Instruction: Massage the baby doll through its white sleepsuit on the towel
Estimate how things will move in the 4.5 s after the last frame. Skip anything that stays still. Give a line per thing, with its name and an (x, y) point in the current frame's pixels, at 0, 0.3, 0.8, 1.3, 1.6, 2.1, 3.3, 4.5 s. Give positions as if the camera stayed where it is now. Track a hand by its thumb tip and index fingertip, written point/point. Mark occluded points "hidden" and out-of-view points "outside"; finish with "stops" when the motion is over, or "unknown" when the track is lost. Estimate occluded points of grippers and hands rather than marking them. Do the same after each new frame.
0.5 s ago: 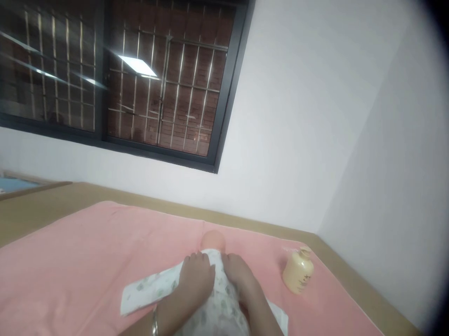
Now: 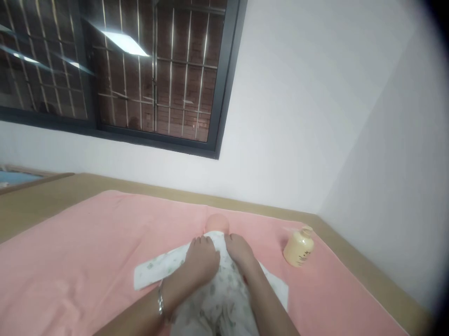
left hand: (216, 247)/(210, 246) (213, 232)/(209, 242) (215, 239)/(208, 249) (223, 249)/(213, 246) (217, 235)/(211, 242) (220, 237)/(208, 250) (219, 234)/(210, 243) (217, 233)/(210, 245)
right hand: (227, 232)/(228, 243) (226, 243)/(227, 249) (227, 236)/(228, 247) (226, 236)/(226, 250) (223, 239)/(228, 246) (227, 234)/(227, 246) stops

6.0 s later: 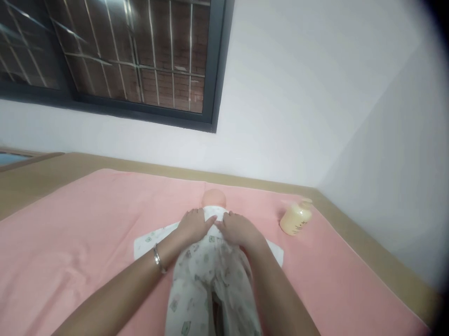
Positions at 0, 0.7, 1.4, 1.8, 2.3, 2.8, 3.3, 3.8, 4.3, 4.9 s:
left hand: (216, 215)/(208, 219) (213, 213)/(206, 218) (212, 212)/(205, 219) (213, 215)/(204, 219) (210, 207)/(204, 219) (209, 207)/(205, 220) (209, 207)/(205, 219) (213, 212)/(207, 217) (213, 224)/(210, 217) (213, 222)/(209, 219)
right hand: (218, 219)/(224, 222) (221, 221)/(223, 224) (220, 217)/(224, 222) (225, 208)/(226, 218) (226, 208)/(226, 219) (227, 208)/(226, 219) (216, 214)/(223, 217) (219, 213)/(224, 217) (224, 211)/(226, 220) (225, 211)/(227, 220)

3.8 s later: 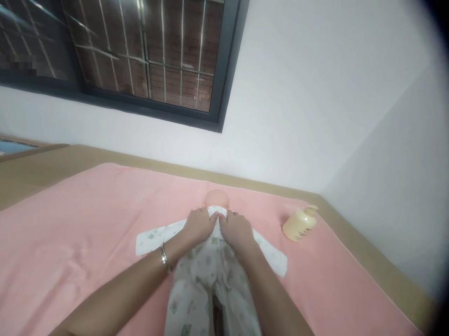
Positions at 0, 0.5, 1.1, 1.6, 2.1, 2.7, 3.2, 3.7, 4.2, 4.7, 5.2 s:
left hand: (217, 212)/(210, 217) (217, 225)/(213, 218) (217, 223)/(212, 220) (218, 222)/(213, 218) (211, 209)/(208, 219) (215, 208)/(207, 219) (215, 207)/(207, 219) (211, 207)/(206, 218) (218, 271)/(227, 255) (216, 278)/(225, 265) (214, 279)/(225, 265)
right hand: (222, 214)/(227, 218) (228, 212)/(229, 221) (229, 213)/(230, 222) (232, 210)/(232, 220) (223, 216)/(227, 223) (226, 209)/(227, 221) (229, 209)/(229, 223) (230, 209)/(229, 222) (223, 228)/(216, 215) (224, 239)/(216, 221) (213, 233)/(204, 219)

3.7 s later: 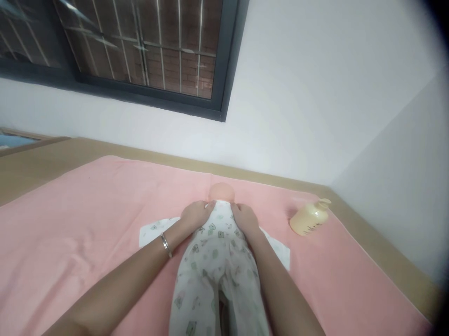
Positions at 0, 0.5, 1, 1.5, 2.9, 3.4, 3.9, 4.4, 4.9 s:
baby doll in white sleepsuit: (219, 246) (218, 245) (215, 246) (217, 248) (215, 254) (212, 254) (213, 252) (215, 260) (214, 252)
left hand: (214, 201)/(208, 212) (221, 267)/(231, 252) (219, 276)/(229, 263) (217, 277)/(229, 262) (218, 277)/(231, 265) (220, 277)/(232, 263) (219, 272)/(232, 259) (213, 270)/(230, 259) (215, 274)/(230, 264)
right hand: (233, 202)/(233, 216) (226, 223)/(218, 210) (227, 234)/(219, 215) (216, 228)/(206, 214) (226, 227)/(221, 209) (202, 229)/(191, 227) (234, 252)/(228, 230) (224, 225)/(215, 206) (211, 234)/(204, 214)

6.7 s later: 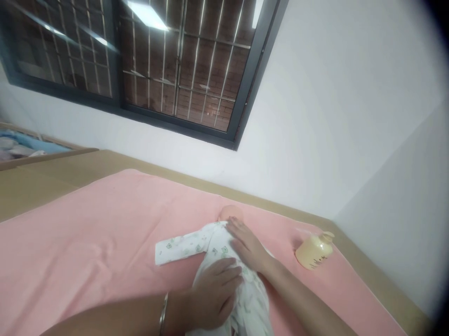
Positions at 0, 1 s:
left hand: (232, 294)/(247, 282) (225, 250)/(222, 257)
right hand: (231, 243)/(224, 227) (253, 265)/(253, 271)

